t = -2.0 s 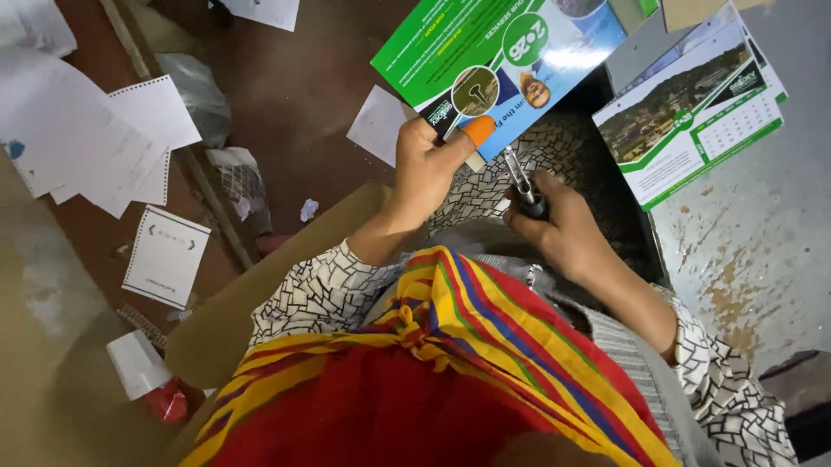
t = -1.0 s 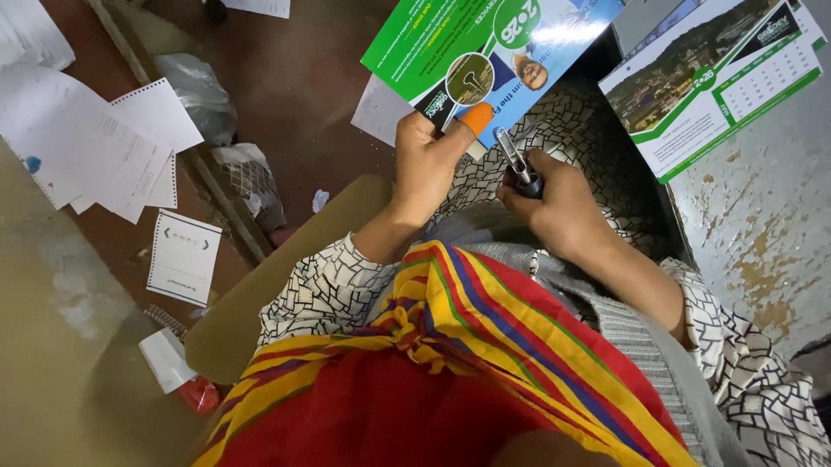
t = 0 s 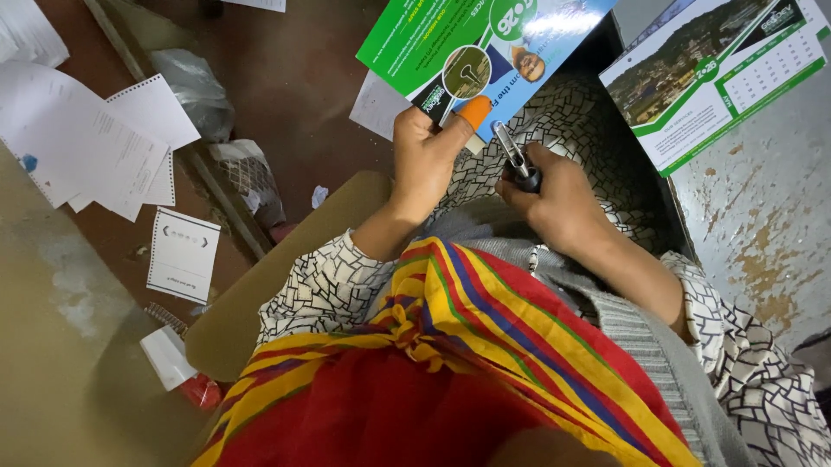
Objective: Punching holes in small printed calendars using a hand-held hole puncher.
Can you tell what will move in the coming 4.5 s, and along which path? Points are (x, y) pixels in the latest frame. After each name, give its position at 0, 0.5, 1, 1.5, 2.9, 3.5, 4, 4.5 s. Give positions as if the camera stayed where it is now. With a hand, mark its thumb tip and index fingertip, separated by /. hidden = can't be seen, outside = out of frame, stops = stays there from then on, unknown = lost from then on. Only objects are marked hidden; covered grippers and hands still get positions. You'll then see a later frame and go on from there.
green and blue calendar cover: (478, 48) (476, 47) (476, 49) (470, 46) (560, 86) (480, 79) (423, 57) (415, 51)
black-handled hole puncher: (518, 162) (518, 162) (518, 162) (516, 156) (738, 137) (656, 132) (581, 192) (551, 191)
left hand: (472, 117)/(468, 105) (470, 118)/(467, 106) (468, 120)/(465, 110) (458, 129)/(460, 130) (489, 156)/(490, 156) (495, 143)/(501, 119) (480, 148)/(482, 115) (466, 140)/(470, 111)
right hand: (499, 190)/(510, 181) (499, 191)/(505, 180) (500, 188)/(506, 177) (503, 182)/(513, 176) (662, 170)/(670, 127) (584, 170)/(584, 119) (539, 224)/(533, 196) (524, 229)/(532, 206)

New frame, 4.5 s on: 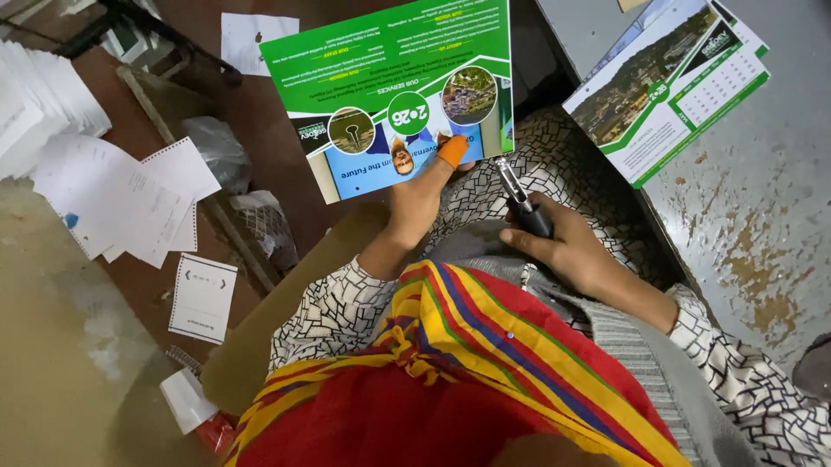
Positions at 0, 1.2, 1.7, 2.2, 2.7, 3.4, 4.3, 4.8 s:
green and blue calendar cover: (395, 96) (430, 107) (378, 102) (390, 103) stops
black-handled hole puncher: (525, 205) (548, 179) (508, 194) (499, 189) (496, 185) stops
left hand: (446, 166)/(447, 141) (474, 162)/(473, 143) (445, 151)/(436, 122) (455, 165)/(446, 136) (460, 158)/(449, 131) (464, 154)/(447, 123) (454, 153)/(441, 125) (451, 152)/(436, 122)
right hand: (504, 240)/(510, 220) (528, 176)/(533, 150) (496, 224)/(506, 200) (478, 217)/(490, 199) (479, 210)/(493, 195) (479, 209)/(492, 195) stops

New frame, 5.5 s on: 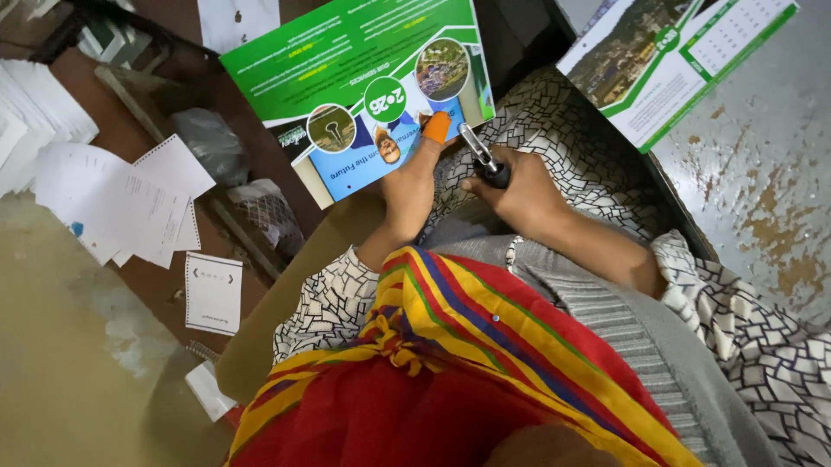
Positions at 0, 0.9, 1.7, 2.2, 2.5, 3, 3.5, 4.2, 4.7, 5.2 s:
green and blue calendar cover: (364, 88) (532, 105) (671, 63) (770, 165) outside outside outside (828, 110) (811, 112) (787, 110)
black-handled hole puncher: (484, 158) outside outside stops
stack of calendar month pages: (675, 58) (675, 58) (675, 58) outside outside outside hidden hidden hidden hidden
left hand: (436, 131)/(411, 97) (545, 189)/(552, 152) (574, 56)/(563, 41) (688, 170)/(696, 137) outside outside (821, 118)/(822, 57) (774, 105)/(790, 54) (753, 44)/outside (683, 186)/(728, 139)
right hand: (468, 186)/(481, 178) outside (745, 161)/(810, 113) (801, 191)/(800, 161) outside outside outside outside outside outside

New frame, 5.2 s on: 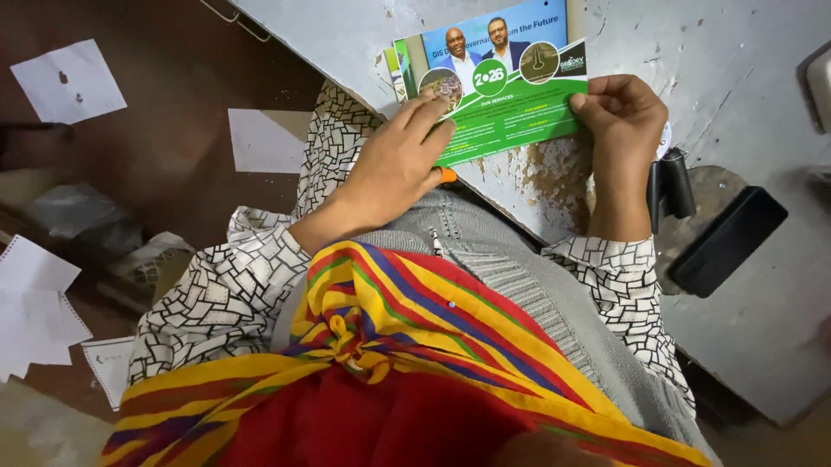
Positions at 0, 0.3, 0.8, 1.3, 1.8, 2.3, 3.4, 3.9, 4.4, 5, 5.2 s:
green and blue calendar cover: (491, 83) (495, 83) (475, 56) (468, 66) stops
left hand: (440, 173)/(452, 124) (457, 181)/(459, 115) (429, 94)/(478, 88) (456, 172)/(461, 122) (455, 173)/(465, 122) (457, 172)/(464, 120) (444, 157)/(458, 126) (430, 141)/(492, 121) (444, 162)/(489, 126) (446, 157)/(493, 113) (439, 135)/(495, 105)
right hand: (571, 96)/(584, 89) (585, 87)/(600, 93) (550, 123)/(592, 98) (536, 129)/(575, 112) (577, 117)/(578, 99) (581, 112)/(580, 104) (604, 100)/(595, 100) (588, 122)/(587, 103) (622, 102)/(620, 89) (622, 106)/(619, 89) (611, 109)/(612, 95)

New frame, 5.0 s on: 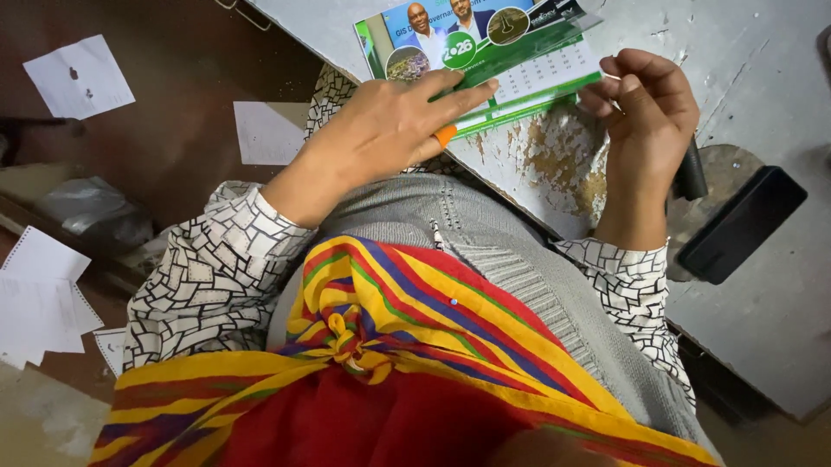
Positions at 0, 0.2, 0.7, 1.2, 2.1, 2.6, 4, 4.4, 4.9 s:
green and blue calendar cover: (467, 42) (466, 38) (482, 13) (478, 30) (478, 35) (486, 30) (485, 36) stops
stack of calendar month pages: (504, 93) (501, 94) (503, 91) (508, 95) (514, 92) (510, 93) (525, 92) stops
left hand: (443, 136)/(489, 86) (435, 112)/(490, 77) (414, 91)/(469, 76) (457, 151)/(467, 96) (454, 122)/(475, 96) (411, 95)/(486, 66) (464, 159)/(469, 104) (444, 134)/(481, 93) (436, 119)/(482, 88)
right hand: (626, 76)/(624, 58) (614, 80)/(615, 65) (619, 86)/(616, 68) (631, 80)/(632, 65) (649, 77)/(653, 59) (633, 81)/(633, 63) (645, 81)/(652, 62) (650, 79)/(654, 61) (598, 92)/(616, 64)

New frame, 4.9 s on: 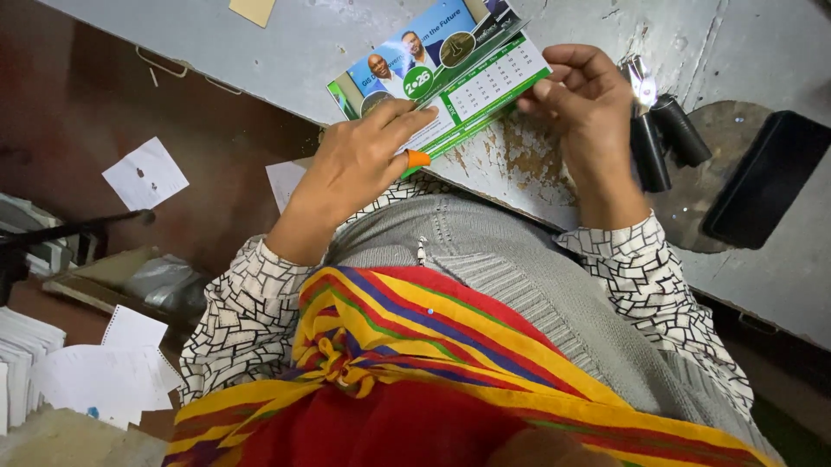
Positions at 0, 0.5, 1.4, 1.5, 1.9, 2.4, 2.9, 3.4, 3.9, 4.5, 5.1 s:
left hand: (399, 146)/(429, 110) (405, 155)/(429, 113) (402, 151)/(429, 113) (401, 149)/(430, 112) (405, 151)/(431, 111) (417, 158)/(434, 116) (418, 156)/(435, 117) (418, 158)/(437, 117) (424, 160)/(436, 116) (416, 146)/(435, 112) (425, 159)/(435, 117)
right hand: (540, 86)/(547, 58) (543, 70)/(545, 54) (546, 64)/(546, 51) (546, 64)/(545, 51) (548, 69)/(546, 53) (564, 74)/(538, 63) (553, 83)/(525, 75) (579, 58)/(572, 43) (570, 55)/(576, 30) (554, 82)/(553, 51) (560, 67)/(569, 36)

